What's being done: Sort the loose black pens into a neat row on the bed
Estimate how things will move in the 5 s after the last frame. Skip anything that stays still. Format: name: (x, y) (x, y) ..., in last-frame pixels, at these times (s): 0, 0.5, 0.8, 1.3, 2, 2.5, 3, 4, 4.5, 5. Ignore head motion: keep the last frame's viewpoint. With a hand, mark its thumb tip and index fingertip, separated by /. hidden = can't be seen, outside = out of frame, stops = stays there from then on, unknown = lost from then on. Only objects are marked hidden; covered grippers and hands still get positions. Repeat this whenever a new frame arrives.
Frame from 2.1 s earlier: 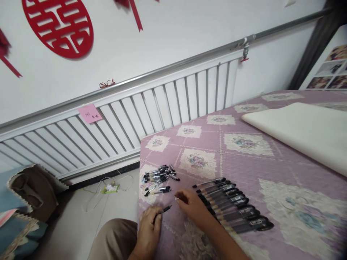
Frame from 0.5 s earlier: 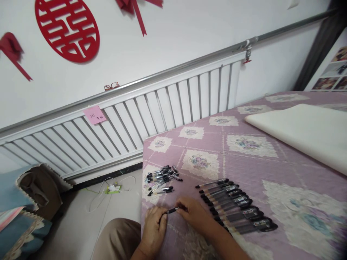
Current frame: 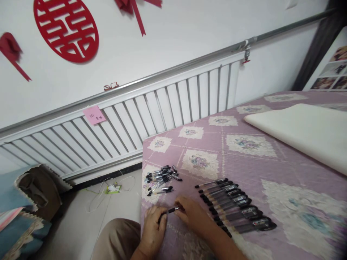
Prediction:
black gel pen with clear barrel: (166, 212) (166, 213) (165, 212) (164, 211) (170, 211) (170, 211) (170, 211) (164, 212) (167, 213) (172, 209)
clear pen cap with black clip: (177, 179) (177, 179) (177, 179) (177, 179) (177, 179) (179, 178) (181, 195) (180, 202) (176, 208) (180, 204)
left hand: (165, 215)/(169, 213) (165, 215)/(170, 213) (165, 215)/(169, 213) (165, 215)/(170, 212) (171, 184)/(174, 182) (175, 180)/(177, 179) (173, 201)/(176, 195) (162, 215)/(164, 214) (163, 217)/(164, 217) (167, 214)/(168, 215)
right hand: (176, 209)/(176, 209) (176, 208)/(178, 213) (175, 208)/(178, 213) (175, 208)/(176, 210) (181, 200)/(180, 203) (187, 193)/(183, 192) (185, 195)/(182, 194) (184, 201)/(182, 198) (181, 208)/(178, 207) (202, 191)/(199, 189)

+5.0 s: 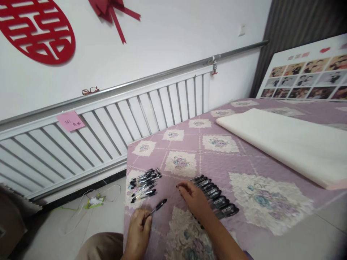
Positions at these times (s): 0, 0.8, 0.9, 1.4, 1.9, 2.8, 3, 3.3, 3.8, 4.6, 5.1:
black gel pen with clear barrel: (155, 209) (196, 181) (195, 181) (188, 180) stops
black gel pen with clear barrel: (144, 196) (144, 196) (144, 196) (141, 198) (150, 210) (145, 205) (145, 205) (145, 205) (145, 205) (145, 205) (142, 208)
black gel pen with clear barrel: (142, 191) (142, 191) (142, 191) (142, 191) (142, 191) (146, 191) (146, 191) (146, 192) (148, 190) (146, 201) (146, 201)
clear pen cap with black clip: (162, 204) (203, 179) (203, 178) hidden hidden hidden hidden hidden hidden hidden hidden
clear pen cap with black clip: (151, 191) (151, 191) (151, 191) (152, 198) (153, 206) stops
left hand: (150, 216)/(151, 217) (188, 185)/(188, 185) (188, 185)/(188, 184) (158, 195)/(159, 188) (152, 211)/(154, 200) (145, 190)/(148, 189) (142, 189)/(144, 190) (144, 187)/(146, 189) (146, 186)/(149, 188) (159, 201)/(162, 201) (157, 215)/(159, 209)
right hand: (180, 187)/(178, 186) (215, 174)/(212, 173) (214, 174)/(211, 173) (203, 177)/(200, 176) (188, 183)/(185, 184) (179, 188)/(176, 188) (179, 189)/(175, 188) (179, 189)/(175, 189) (178, 189)/(174, 189) (166, 203)/(161, 201) (164, 210)/(161, 212)

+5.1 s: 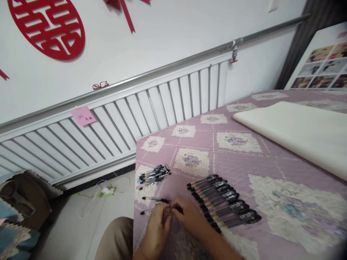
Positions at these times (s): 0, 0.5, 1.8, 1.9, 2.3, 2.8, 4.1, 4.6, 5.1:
black gel pen with clear barrel: (153, 210) (158, 213) (155, 216) (155, 216) (155, 215) (144, 209) (151, 212) (156, 215) (158, 217)
clear pen cap with black clip: (162, 203) (162, 203) (162, 203) (162, 203) (162, 203) (162, 203) (175, 203) (168, 211) (165, 214)
left hand: (167, 214)/(169, 207) (157, 215)/(161, 212) (158, 217)/(162, 217) (157, 217)/(162, 216) (157, 217)/(161, 216) (149, 211)/(152, 206) (154, 214)/(158, 210) (157, 216)/(161, 211) (157, 217)/(162, 214)
right hand: (175, 210)/(171, 212) (176, 207)/(172, 207) (172, 214)/(168, 214) (171, 213)/(168, 214) (170, 213)/(168, 212) (169, 199)/(168, 202) (179, 205)/(173, 204) (175, 210)/(169, 210) (171, 216)/(164, 218)

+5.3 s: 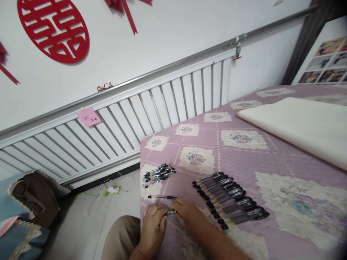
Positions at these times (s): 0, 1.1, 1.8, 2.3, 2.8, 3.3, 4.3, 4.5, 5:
black gel pen with clear barrel: (166, 213) (199, 194) (211, 184) stops
clear pen cap with black clip: (171, 212) hidden (220, 179) hidden hidden hidden hidden hidden hidden
left hand: (165, 215)/(170, 211) (165, 216)/(169, 210) (165, 215)/(169, 210) (164, 211)/(163, 198) (166, 200)/(163, 187) (169, 190)/(168, 185) (166, 190)/(168, 185) (167, 190)/(169, 185) (169, 193)/(172, 192)
right hand: (178, 213)/(173, 215) (211, 192)/(205, 190) (228, 187)/(220, 185) (215, 186)/(210, 183) (182, 209)/(178, 210) (183, 209)/(181, 210) stops

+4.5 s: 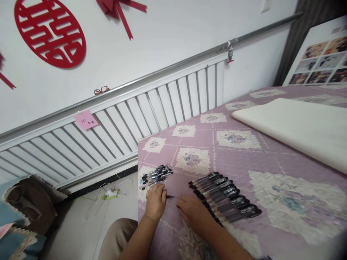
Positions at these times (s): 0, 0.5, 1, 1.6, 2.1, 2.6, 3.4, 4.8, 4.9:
black gel pen with clear barrel: (166, 196) (166, 196) (166, 196) (166, 196) (166, 196) (166, 196) (159, 199) (162, 201) (162, 202)
left hand: (164, 191)/(166, 186) (166, 193)/(169, 193) (165, 191)/(166, 192) (162, 191)/(164, 193) (168, 203)/(171, 198) (170, 207)/(174, 201) (159, 204)/(161, 201) (161, 206)/(164, 206) (161, 206)/(164, 207)
right hand: (181, 208)/(179, 210) (180, 207)/(179, 210) (180, 207)/(178, 210) (179, 205)/(176, 206) (174, 201)/(170, 201) (173, 203)/(171, 205) (182, 205)/(180, 207) (177, 202)/(174, 203) (177, 202)/(174, 203)

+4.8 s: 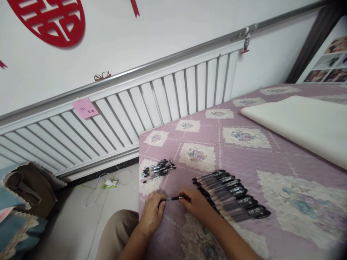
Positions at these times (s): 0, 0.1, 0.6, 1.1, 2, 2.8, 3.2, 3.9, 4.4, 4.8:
clear pen cap with black clip: hidden hidden hidden hidden hidden hidden hidden (173, 170) (177, 173) (184, 186)
left hand: (164, 202)/(167, 202) (164, 202)/(167, 202) (164, 202)/(166, 202) (164, 201)/(166, 201) (164, 201)/(167, 201) (164, 201)/(167, 202) (161, 195)/(163, 195) (172, 170)/(172, 169) (175, 176)/(176, 174) (181, 187)/(183, 185)
right hand: (182, 199)/(178, 199) (181, 198)/(178, 200) (179, 198)/(179, 198) (180, 199)/(180, 199) (180, 198)/(179, 197) (180, 200)/(180, 201) (182, 200)/(179, 198) (183, 199)/(180, 198) (188, 195)/(184, 195) (189, 190)/(185, 182)

